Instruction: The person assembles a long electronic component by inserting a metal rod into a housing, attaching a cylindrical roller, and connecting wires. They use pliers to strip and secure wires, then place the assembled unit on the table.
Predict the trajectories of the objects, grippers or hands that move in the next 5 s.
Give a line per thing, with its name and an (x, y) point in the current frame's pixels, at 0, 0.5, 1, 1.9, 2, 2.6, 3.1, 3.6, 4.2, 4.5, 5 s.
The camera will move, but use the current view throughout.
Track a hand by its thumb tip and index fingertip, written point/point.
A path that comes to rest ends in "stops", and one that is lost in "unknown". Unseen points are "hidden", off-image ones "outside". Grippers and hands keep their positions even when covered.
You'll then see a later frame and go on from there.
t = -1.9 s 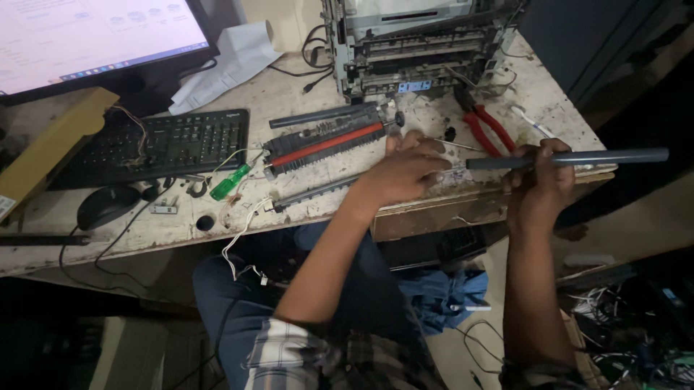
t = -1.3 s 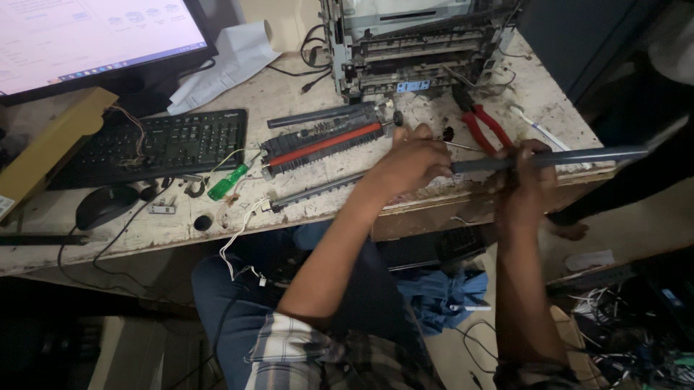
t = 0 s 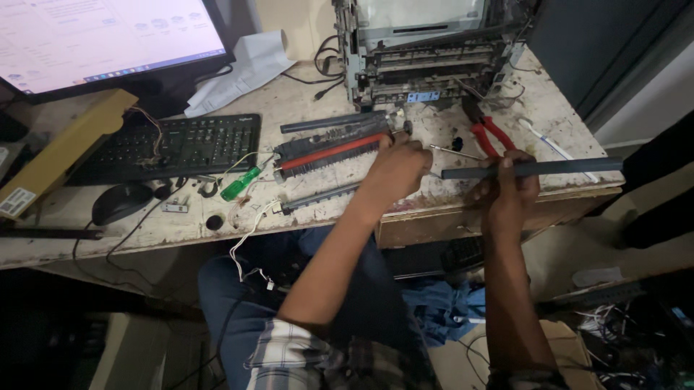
gray cylindrical roller sleeve: (532, 168) (530, 183) (521, 182) (522, 186) (521, 188) (529, 217) (539, 257) (536, 289) (500, 356) (505, 359) (499, 365)
metal heater rod with wires: (355, 186) (361, 203) (382, 200) (371, 231) (372, 236) (370, 278) (371, 304) (392, 331) (505, 378) (506, 370) (504, 382)
left hand: (420, 173)/(422, 171) (425, 191)/(440, 181) (388, 206)/(380, 176) (302, 269)/(293, 247) (305, 275)/(296, 252) (287, 322)/(281, 305) (275, 345)/(275, 327) (287, 371)/(291, 355) outside outside outside
right hand: (507, 159)/(508, 157) (501, 174)/(501, 176) (491, 178)/(485, 183) (491, 187)/(492, 181) (491, 189)/(494, 178) (512, 218)/(501, 211) (521, 260)/(511, 250) (508, 300)/(500, 282) (458, 369)/(453, 350) (449, 372)/(446, 353) (438, 377)/(439, 359)

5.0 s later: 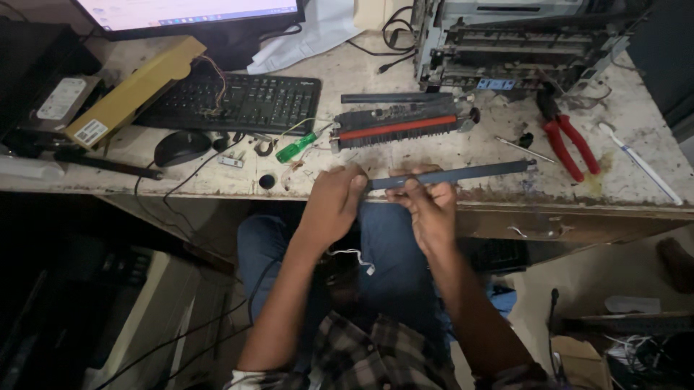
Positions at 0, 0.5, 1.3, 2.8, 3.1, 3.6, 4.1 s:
gray cylindrical roller sleeve: (449, 175) (424, 176) (401, 168) (423, 158) (426, 155) (425, 151) (421, 155)
metal heater rod with wires: (448, 175) (424, 176) (401, 168) (423, 158) (426, 155) (425, 151) (421, 155)
small black end cap: (525, 140) (525, 140) (525, 140) (556, 146) (567, 139) (520, 145) (512, 155)
left hand: (361, 177)/(362, 185) (356, 179)/(352, 171) (441, 180)/(424, 165) (465, 152)/(441, 165) (467, 144)/(445, 157) (461, 139)/(444, 148) (458, 142)/(441, 157)
right hand: (410, 180)/(413, 171) (427, 177)/(430, 175) (479, 193)/(471, 192) (545, 150)/(547, 134) (551, 147)/(558, 130) (512, 148)/(508, 143) (503, 164)/(510, 149)

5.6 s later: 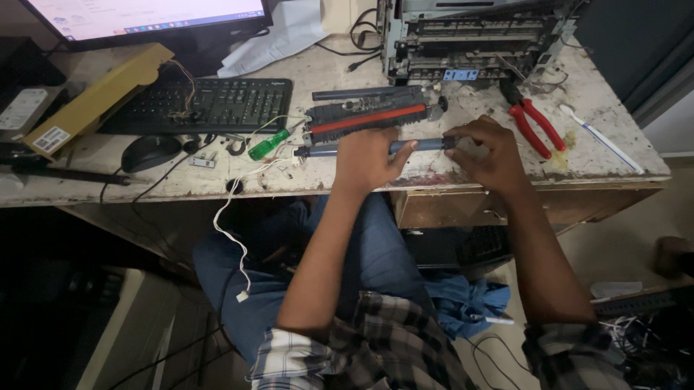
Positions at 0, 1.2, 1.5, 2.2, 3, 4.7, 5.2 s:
gray cylindrical roller sleeve: (375, 147) (379, 145) (379, 144) (376, 146) (454, 8) (372, 121) (378, 103)
metal heater rod with wires: (375, 147) (379, 145) (379, 144) (376, 146) (454, 8) (372, 121) (378, 103)
left hand: (416, 145)/(395, 142) (422, 143)/(395, 149) (422, 139)/(395, 147) (420, 143)/(396, 146) (462, 12)/(436, 29) (351, 111)/(354, 115) (309, 135)/(328, 146)
right hand: (447, 155)/(448, 134) (446, 153)/(450, 137) (444, 157)/(447, 129) (462, 138)/(464, 130) (496, 117)/(495, 113) (474, 146)/(475, 136) unknown

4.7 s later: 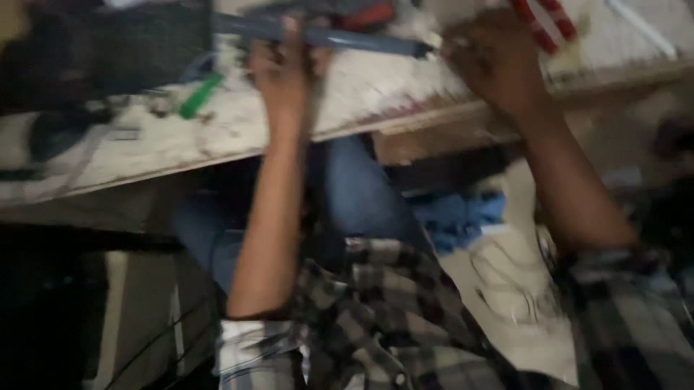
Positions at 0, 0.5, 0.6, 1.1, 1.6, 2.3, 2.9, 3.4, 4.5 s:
gray cylindrical roller sleeve: (320, 37) (320, 9) (320, 2) outside outside outside outside outside outside
metal heater rod with wires: (320, 37) (320, 9) (320, 2) outside outside outside outside outside outside
black housing with red roller: (342, 15) (342, 15) (342, 15) (342, 15) (342, 15) (342, 15) (342, 15) (342, 15) outside
left hand: (289, 27)/(296, 31) (247, 67)/(276, 77) (242, 62)/(268, 70) outside/(288, 16) outside outside outside outside outside

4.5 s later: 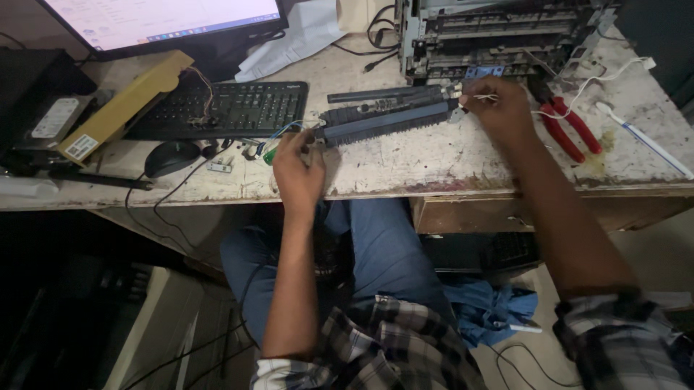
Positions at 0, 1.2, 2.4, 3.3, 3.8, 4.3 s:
gray cylindrical roller sleeve: (387, 120) (388, 125) (400, 132) (394, 132) (397, 131) (402, 128)
metal heater rod with wires: (387, 120) (388, 125) (400, 132) (394, 132) (397, 131) (402, 128)
left hand: (313, 148)/(311, 131) (319, 144)/(312, 127) (340, 129)/(318, 145) (316, 128)/(317, 145) (325, 130)/(317, 144) (244, 155)/(247, 149)
right hand: (461, 101)/(466, 95) (462, 108)/(465, 97) (460, 113)/(475, 101) (458, 118)/(471, 94) (460, 118)/(471, 92) (485, 94)/(487, 94)

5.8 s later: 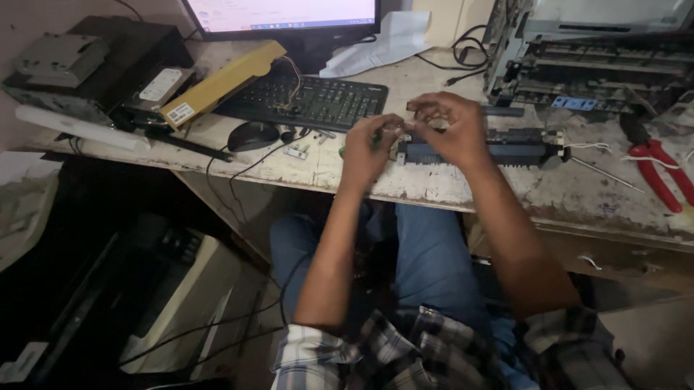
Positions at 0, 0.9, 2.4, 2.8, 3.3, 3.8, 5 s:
small flat metal bracket: (295, 153) (295, 153) (391, 133) (398, 132) hidden hidden hidden
left hand: (399, 132)/(398, 119) (395, 130)/(399, 116) (388, 131)/(385, 127) (396, 136)/(393, 131) (307, 134)/(305, 126) (317, 134)/(318, 130) (348, 129)/(335, 136)
right hand: (411, 125)/(412, 105) (407, 123)/(403, 109) (406, 120)/(404, 108) (402, 126)/(400, 116) (399, 118)/(402, 103) (400, 115)/(404, 103) (410, 102)/(410, 100)

